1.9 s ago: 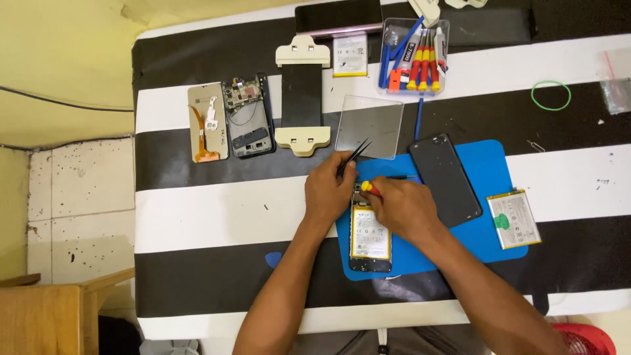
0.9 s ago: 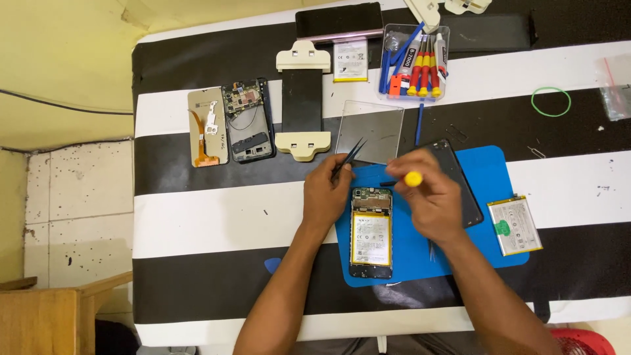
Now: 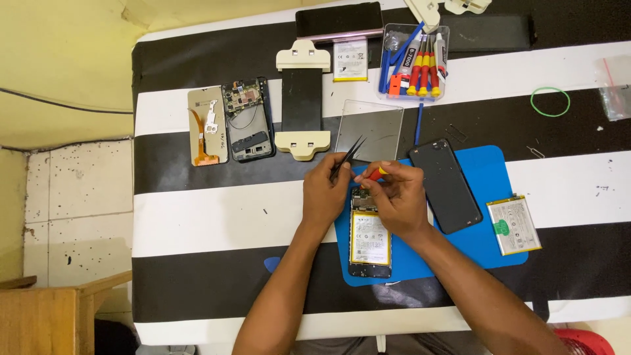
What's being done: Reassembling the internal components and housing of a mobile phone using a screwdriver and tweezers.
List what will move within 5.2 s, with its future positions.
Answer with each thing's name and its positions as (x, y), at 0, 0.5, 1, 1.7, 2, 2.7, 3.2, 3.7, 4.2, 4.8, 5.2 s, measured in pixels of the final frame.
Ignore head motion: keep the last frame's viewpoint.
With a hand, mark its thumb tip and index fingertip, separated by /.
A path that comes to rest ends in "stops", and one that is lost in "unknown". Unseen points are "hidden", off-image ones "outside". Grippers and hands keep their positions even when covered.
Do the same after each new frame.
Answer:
red and yellow screwdriver: (375, 175) (374, 175) (366, 185) (362, 189) (365, 183) (366, 183) (368, 177) (364, 185) (367, 176) (366, 180) (369, 172)
right hand: (366, 179)/(383, 160) (367, 178)/(383, 159) (358, 187)/(363, 176) (361, 192)/(350, 189) (360, 187)/(364, 174) (362, 185)/(364, 177) (357, 191)/(368, 168) (360, 185)/(361, 178) (362, 185)/(367, 163) (361, 185)/(363, 174) (365, 179)/(373, 152)

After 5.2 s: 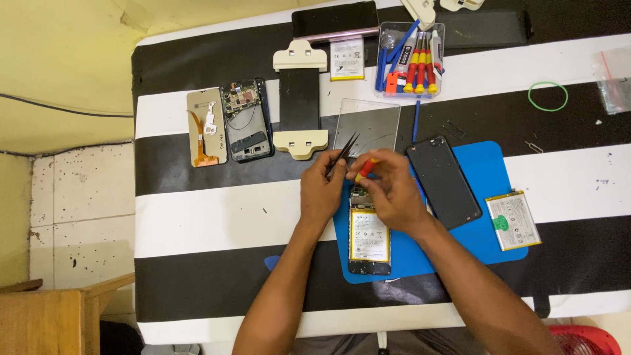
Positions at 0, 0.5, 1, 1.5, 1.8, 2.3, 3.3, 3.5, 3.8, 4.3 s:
red and yellow screwdriver: (366, 170) (362, 191) (356, 197) (353, 196) (357, 193) (360, 189) (464, 161) (475, 141) (425, 161) (386, 159)
right hand: (362, 177)/(369, 150) (359, 196)/(357, 186) (357, 199)/(361, 191) (356, 200)/(360, 191) (356, 198)/(361, 189) (355, 199)/(364, 188) (449, 166)/(444, 169) (460, 144)/(461, 137) (405, 171)/(402, 154) (380, 169)/(396, 139)

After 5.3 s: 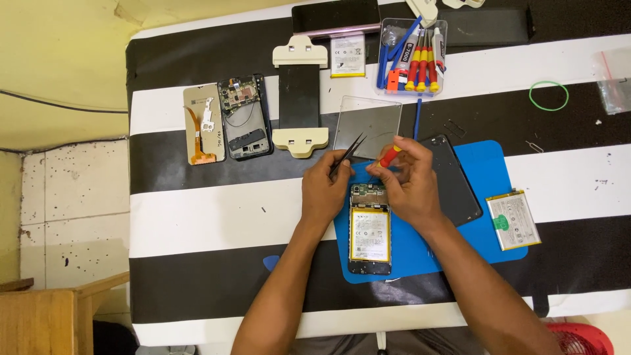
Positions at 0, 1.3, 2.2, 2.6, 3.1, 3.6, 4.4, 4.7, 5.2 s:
red and yellow screwdriver: (387, 158) (373, 174) (392, 161) (380, 172) (380, 175) (383, 170) (382, 169) (378, 167) (403, 151)
black tweezers: (348, 155) (349, 154) (344, 169) (347, 168) (349, 166) (350, 165) (349, 165) (349, 167) (348, 174)
left hand: (345, 162)/(351, 156) (344, 162)/(350, 154) (337, 176)/(348, 164) (342, 173)/(351, 164) (340, 171)/(350, 162) (342, 170)/(351, 161) (342, 169)/(351, 160) (342, 170)/(351, 161) (340, 177)/(353, 168)
right hand: (381, 168)/(400, 138) (365, 184)/(365, 160) (380, 173)/(394, 142) (370, 182)/(375, 164) (378, 177)/(373, 165) (375, 177)/(381, 160) (380, 175)/(379, 158) (369, 175)/(372, 148) (390, 165)/(408, 122)

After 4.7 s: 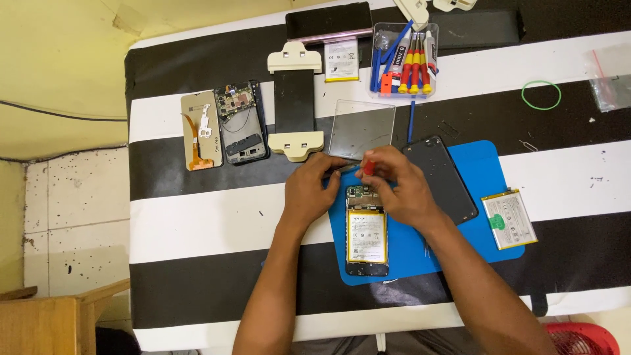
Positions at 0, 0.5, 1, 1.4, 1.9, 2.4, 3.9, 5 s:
red and yellow screwdriver: (369, 169) (394, 153) (412, 198) stops
black tweezers: (344, 170) (343, 177) (350, 182) (364, 182) (380, 182) (378, 182) (405, 154) (399, 184)
left hand: (338, 173)/(347, 163) (336, 179)/(348, 171) (355, 179)/(361, 179) (366, 189)/(369, 181) (353, 189)/(352, 185) (355, 189)/(352, 188) (364, 178)/(364, 180) (375, 278)/(348, 227)
right hand: (364, 177)/(365, 151) (385, 167)/(401, 124) (369, 198)/(366, 171) (372, 183)/(363, 172) (386, 174)/(381, 178) (381, 177)/(384, 179) (411, 152)/(411, 152) (408, 185)/(405, 179)

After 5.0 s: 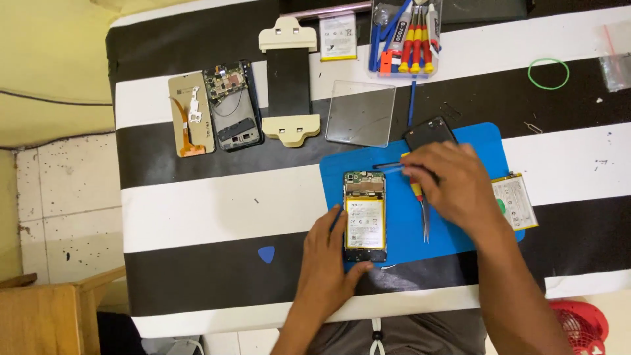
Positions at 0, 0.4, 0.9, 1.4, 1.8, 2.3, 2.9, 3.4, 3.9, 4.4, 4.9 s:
red and yellow screwdriver: (416, 189) (416, 189) (416, 189) (416, 189) (416, 198) (401, 202) (436, 227) (426, 253) (420, 287) (422, 303) (423, 285)
black tweezers: (396, 169) (410, 219) (323, 238) (323, 227) (323, 219) (324, 209) stops
silver tweezers: (425, 217) (425, 217) (425, 217) (421, 220) (428, 222) (417, 234) (421, 263) stops
left hand: (372, 264)/(345, 214) (375, 261)/(348, 217) (334, 238)/(338, 226) (345, 243)/(326, 202) (363, 263)/(353, 213) (367, 263)/(353, 217) (369, 260)/(360, 219) (371, 259)/(374, 230) stops
right hand: (406, 170)/(403, 164) (418, 231)/(418, 217) (407, 230)/(412, 221) (414, 217)/(425, 185) (419, 223)/(422, 194) (405, 216)/(411, 197) (412, 232)/(414, 213) (408, 239)/(442, 202) (406, 252)/(424, 249) (414, 251)/(425, 243) (402, 243)/(427, 230)

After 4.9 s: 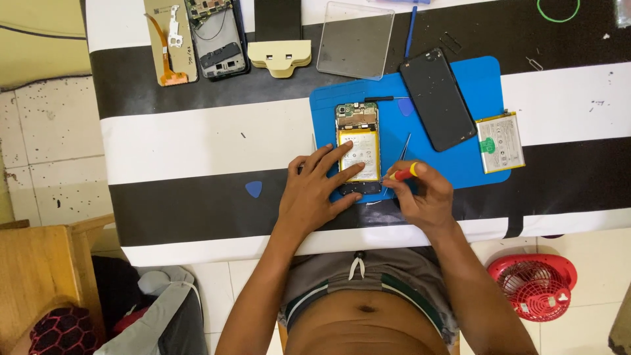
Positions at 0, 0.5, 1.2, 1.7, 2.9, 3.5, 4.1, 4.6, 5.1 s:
red and yellow screwdriver: (401, 175) (399, 179) (401, 177) (395, 177) (400, 173) (403, 172) (402, 170) (401, 167) (410, 163)
right hand: (390, 180)/(415, 163) (390, 184)/(412, 171) (396, 180)/(412, 161) (382, 188)/(407, 164) (392, 181)/(419, 159) (390, 183)/(420, 155) (402, 177)/(420, 154) (384, 184)/(424, 148) (398, 173)/(434, 142)

